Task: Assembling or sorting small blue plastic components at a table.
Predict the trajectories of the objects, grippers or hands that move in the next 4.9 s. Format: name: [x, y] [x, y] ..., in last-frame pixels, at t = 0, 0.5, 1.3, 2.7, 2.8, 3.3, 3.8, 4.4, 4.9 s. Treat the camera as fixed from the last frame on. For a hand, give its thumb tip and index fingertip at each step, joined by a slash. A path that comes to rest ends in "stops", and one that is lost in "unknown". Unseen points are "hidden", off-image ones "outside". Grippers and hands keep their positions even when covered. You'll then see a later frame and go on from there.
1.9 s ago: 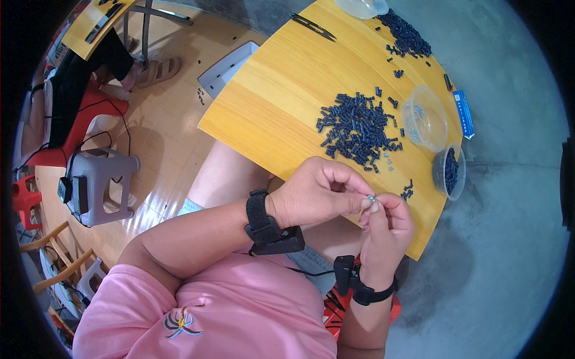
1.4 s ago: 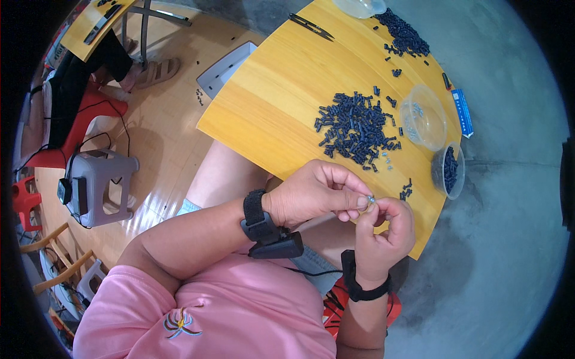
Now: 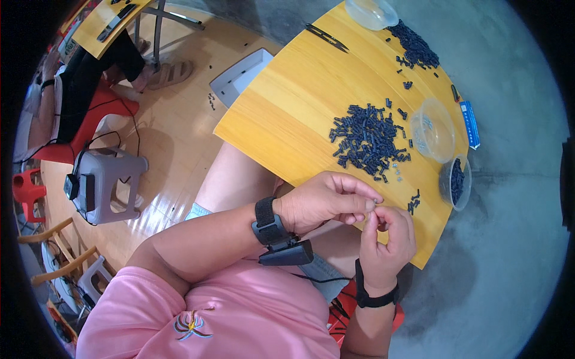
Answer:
left hand: [368, 203]/[378, 200] [364, 203]/[374, 202] [361, 198]/[373, 196] [369, 213]/[372, 210] [369, 215]/[373, 209] [368, 209]/[370, 210] [372, 211]/[377, 207] [371, 209]/[376, 203] [371, 206]/[376, 199]
right hand: [370, 216]/[377, 212] [367, 216]/[374, 214] [370, 213]/[379, 205] [379, 218]/[382, 209] [379, 218]/[382, 210] [379, 215]/[382, 207] stops

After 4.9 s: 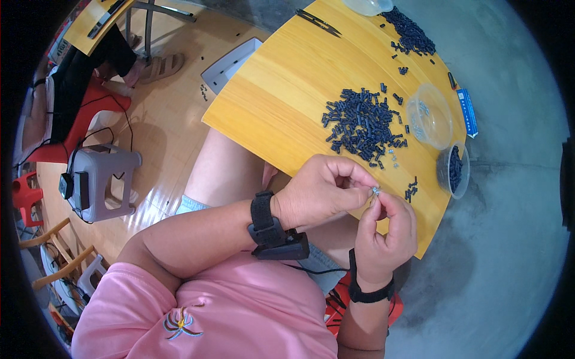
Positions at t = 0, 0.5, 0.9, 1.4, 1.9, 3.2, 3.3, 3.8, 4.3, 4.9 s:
small light-blue plastic component: [376, 190] [378, 193] [378, 196] [377, 200] [382, 203] [376, 202] [376, 203] [377, 197] [374, 202] [374, 202]
left hand: [368, 193]/[373, 186] [370, 197]/[376, 191] [370, 198]/[376, 193] [369, 199]/[371, 202] [370, 205]/[377, 200] [367, 200]/[371, 204] [368, 199]/[371, 203] [371, 200]/[373, 198] [367, 209]/[372, 199] [368, 209]/[376, 199]
right hand: [378, 201]/[384, 194] [378, 201]/[382, 195] [380, 200]/[384, 196] [382, 205]/[383, 199] [382, 210]/[389, 204] [376, 207]/[380, 203] stops

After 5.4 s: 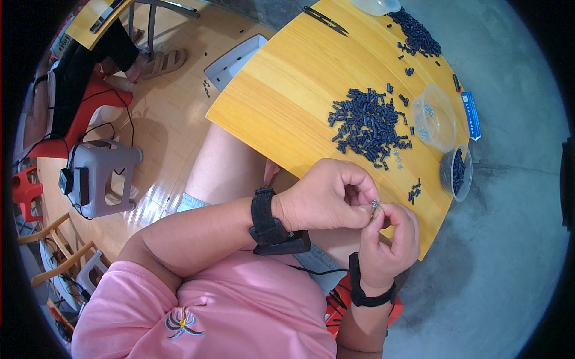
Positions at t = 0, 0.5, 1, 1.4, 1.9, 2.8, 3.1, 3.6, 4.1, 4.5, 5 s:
small light-blue plastic component: [375, 205] [379, 202] [382, 194] [381, 196] [381, 199] [382, 204] [381, 209] [383, 209] [378, 208] [373, 208] [376, 212]
left hand: [372, 214]/[372, 205] [374, 211]/[373, 203] [378, 201]/[386, 191] [378, 203]/[383, 195] [376, 204]/[382, 198] [375, 207]/[382, 201] [375, 207]/[379, 203] [373, 209]/[380, 200] [370, 214]/[381, 202] [366, 212]/[375, 204] [373, 218]/[380, 210]

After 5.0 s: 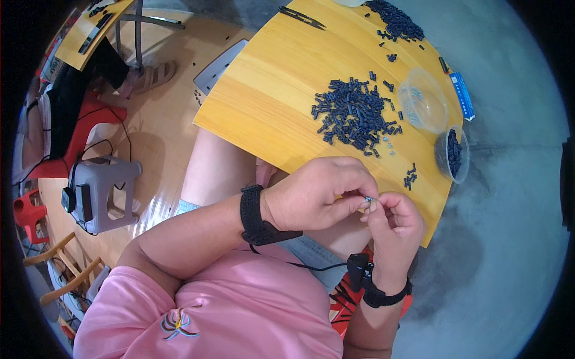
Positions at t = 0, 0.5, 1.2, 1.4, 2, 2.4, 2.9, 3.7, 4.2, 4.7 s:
left hand: [364, 205]/[371, 196] [360, 211]/[370, 204] [361, 215]/[370, 205] [362, 214]/[370, 205] [363, 199]/[370, 189] [364, 193]/[365, 190] [364, 194]/[371, 189] [365, 204]/[370, 196] [367, 206]/[371, 198] [371, 200]/[377, 195]
right hand: [370, 205]/[374, 204] [369, 212]/[375, 209] [368, 214]/[373, 207] [368, 211]/[372, 205] [371, 203]/[375, 196] [374, 198]/[379, 190] [375, 200]/[378, 192] [375, 200]/[378, 193] [377, 202]/[382, 195] [380, 204]/[384, 199]

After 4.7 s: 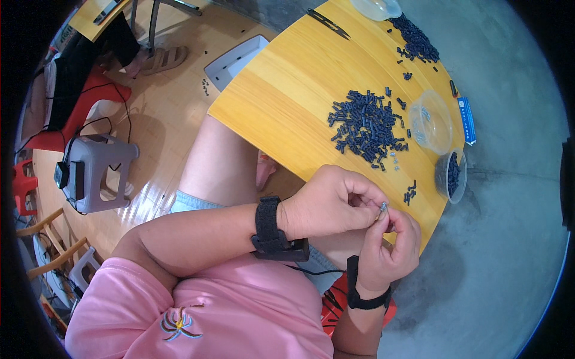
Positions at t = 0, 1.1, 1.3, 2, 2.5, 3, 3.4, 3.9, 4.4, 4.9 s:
small light-blue plastic component: [384, 207] [384, 205] [384, 203] [381, 205] [382, 206] [380, 207] [379, 206] [380, 209] [380, 210] [374, 200]
left hand: [377, 212]/[382, 207] [378, 208]/[380, 202] [379, 208]/[384, 199] [375, 215]/[383, 203] [375, 212]/[382, 203] [374, 209]/[381, 202] [372, 210]/[382, 202] [372, 214]/[382, 207] [375, 214]/[379, 208] [369, 204]/[370, 201]

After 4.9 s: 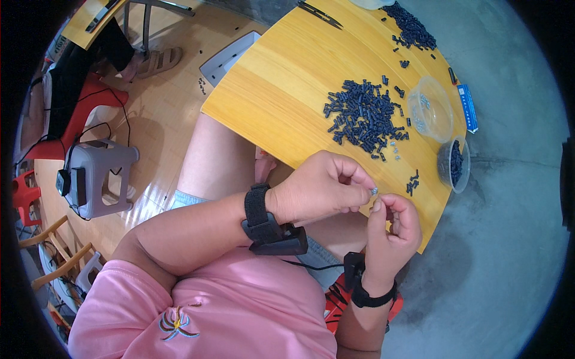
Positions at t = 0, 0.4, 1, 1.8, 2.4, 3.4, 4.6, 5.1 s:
small light-blue plastic component: [375, 191] [369, 200] [364, 205] [365, 202] [371, 198] [375, 198] stops
left hand: [369, 195]/[371, 192] [365, 200]/[366, 201] [361, 201]/[360, 206] [361, 201]/[362, 206] [367, 196]/[369, 201] [371, 201]/[372, 202] [370, 207]/[369, 201] [368, 208]/[379, 196]
right hand: [377, 204]/[382, 199] [374, 211]/[377, 193] [365, 215]/[370, 198] [367, 210]/[371, 200] [375, 206]/[379, 194] [377, 208]/[382, 197] [378, 208]/[382, 209] [378, 205]/[378, 204]

